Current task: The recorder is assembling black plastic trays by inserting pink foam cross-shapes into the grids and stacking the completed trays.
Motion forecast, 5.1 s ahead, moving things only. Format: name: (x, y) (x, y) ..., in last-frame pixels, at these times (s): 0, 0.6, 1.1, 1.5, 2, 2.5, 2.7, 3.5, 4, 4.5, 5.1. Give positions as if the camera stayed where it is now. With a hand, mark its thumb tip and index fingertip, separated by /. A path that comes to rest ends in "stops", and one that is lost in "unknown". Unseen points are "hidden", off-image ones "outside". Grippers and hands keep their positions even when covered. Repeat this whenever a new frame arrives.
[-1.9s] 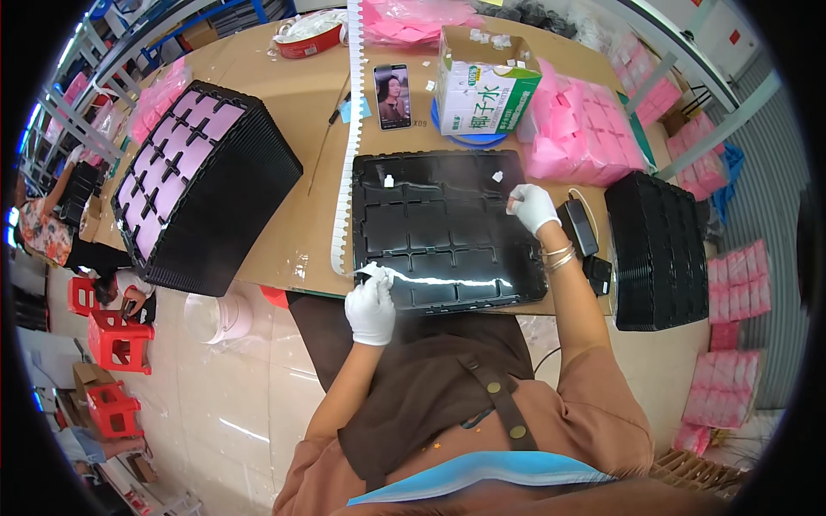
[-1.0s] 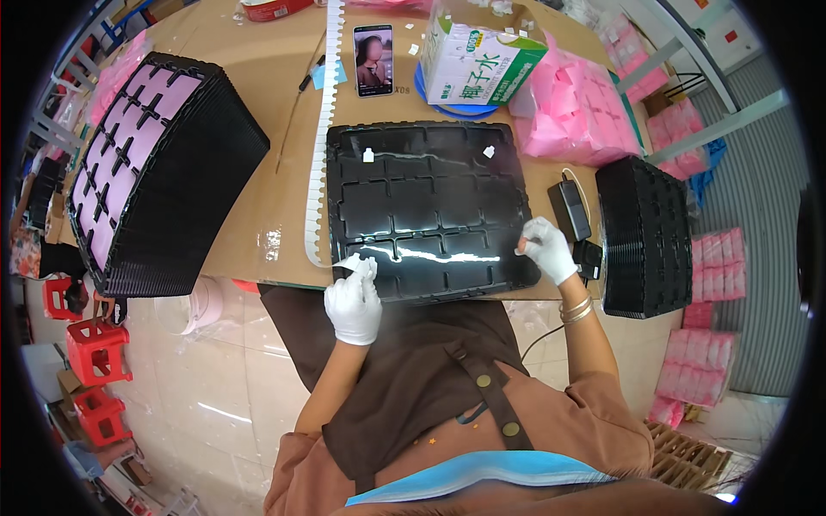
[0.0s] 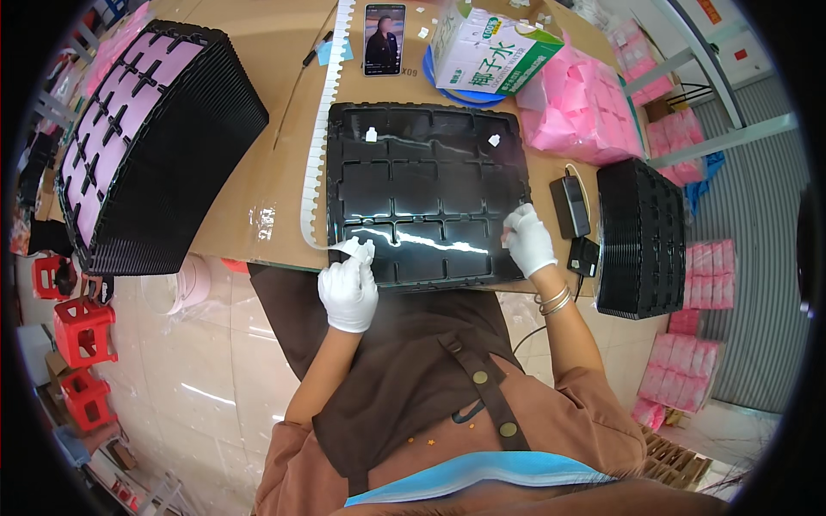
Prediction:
long white adhesive tab strip: (321, 120) (320, 120) (315, 110) (317, 109) (311, 107) (303, 110) (302, 110) (298, 122) (293, 126) (295, 125) (321, 112)
small white backing paper tab: (494, 139) (494, 139) (494, 142) (459, 142) (402, 145) (379, 140) (380, 137) (371, 251) (371, 253) hidden hidden
small white backing paper tab: (372, 135) (372, 135) (372, 135) (372, 135) (372, 135) (377, 137) (378, 136) (373, 250) (372, 252) hidden hidden
left hand: (364, 259)/(366, 247) (365, 258)/(365, 248) (368, 260)/(369, 250) (368, 262)/(369, 249) (369, 262)/(371, 253) (375, 265)/(377, 245) (375, 267)/(378, 245) (340, 266)/(341, 259) (344, 266)/(344, 260) (342, 268)/(342, 262) (301, 300)/(304, 288)
right hand: (511, 235)/(509, 232) (522, 212)/(525, 212) (503, 136)/(502, 136) (500, 136)/(503, 136) (413, 135)/(410, 133) (386, 132)/(385, 130) (390, 126)/(389, 125) (387, 239)/(385, 238) (383, 240)/(387, 238) (491, 53)/(493, 51) (548, 19)/(540, 9)

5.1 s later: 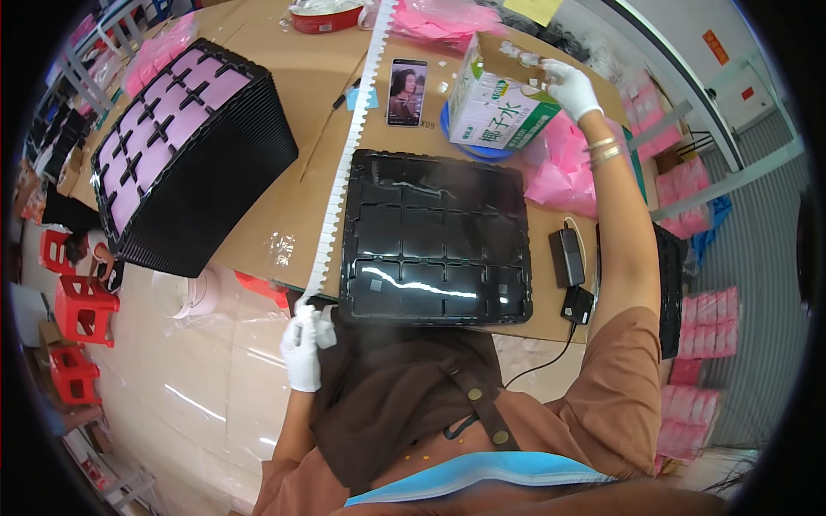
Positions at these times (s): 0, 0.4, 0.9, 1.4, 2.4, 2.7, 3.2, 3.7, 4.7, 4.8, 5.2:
long white adhesive tab strip: (348, 155) (350, 155) (325, 156) (349, 156) (366, 133) stops
pink foam sheet with cross cutouts: hidden (595, 150) (565, 184) (491, 239) (397, 296) (412, 270) (432, 256) (443, 198) (443, 237) stops
left hand: (310, 320)/(314, 310) (236, 329)/(220, 317) (260, 304)/(263, 296) (273, 302)/(279, 281) (352, 246)/(399, 211) (364, 224)/(396, 210) (364, 209)/(372, 201) (371, 160)/(380, 160) (376, 250)/(355, 223) (375, 250)/(356, 221) (359, 245)/(340, 223)
right hand: (555, 80)/(549, 69) (566, 148)/(574, 142) (583, 188)/(581, 183) (509, 234)/(504, 227) (502, 242)/(449, 230) (477, 252)/(461, 228) (526, 224)/(497, 221) (521, 165)/(509, 155) (510, 269)/(513, 252) (511, 265)/(514, 249) (520, 264)/(523, 249)

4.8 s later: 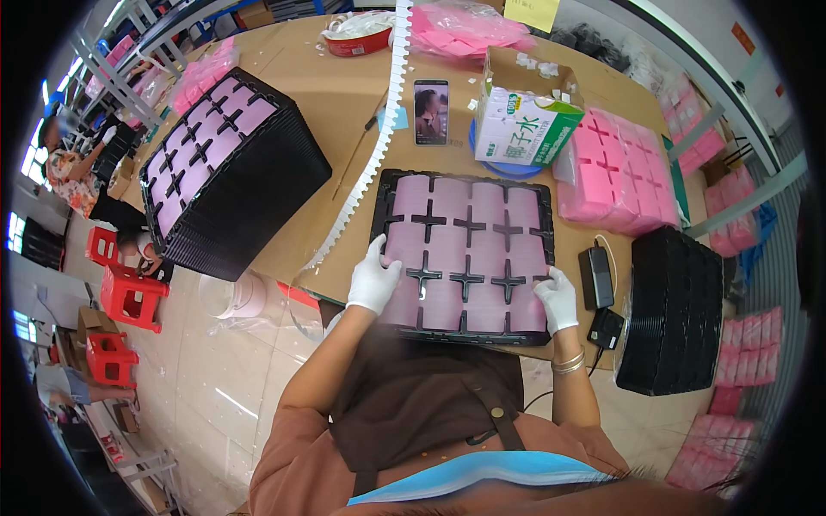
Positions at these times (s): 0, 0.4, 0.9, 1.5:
left hand: (398, 265)/(382, 238) (383, 260)/(366, 239) (396, 264)/(391, 244) (421, 224)/(410, 196)
right hand: (535, 284)/(540, 267) (544, 283)/(550, 268) (577, 255)/(578, 244) (531, 207)/(534, 199)

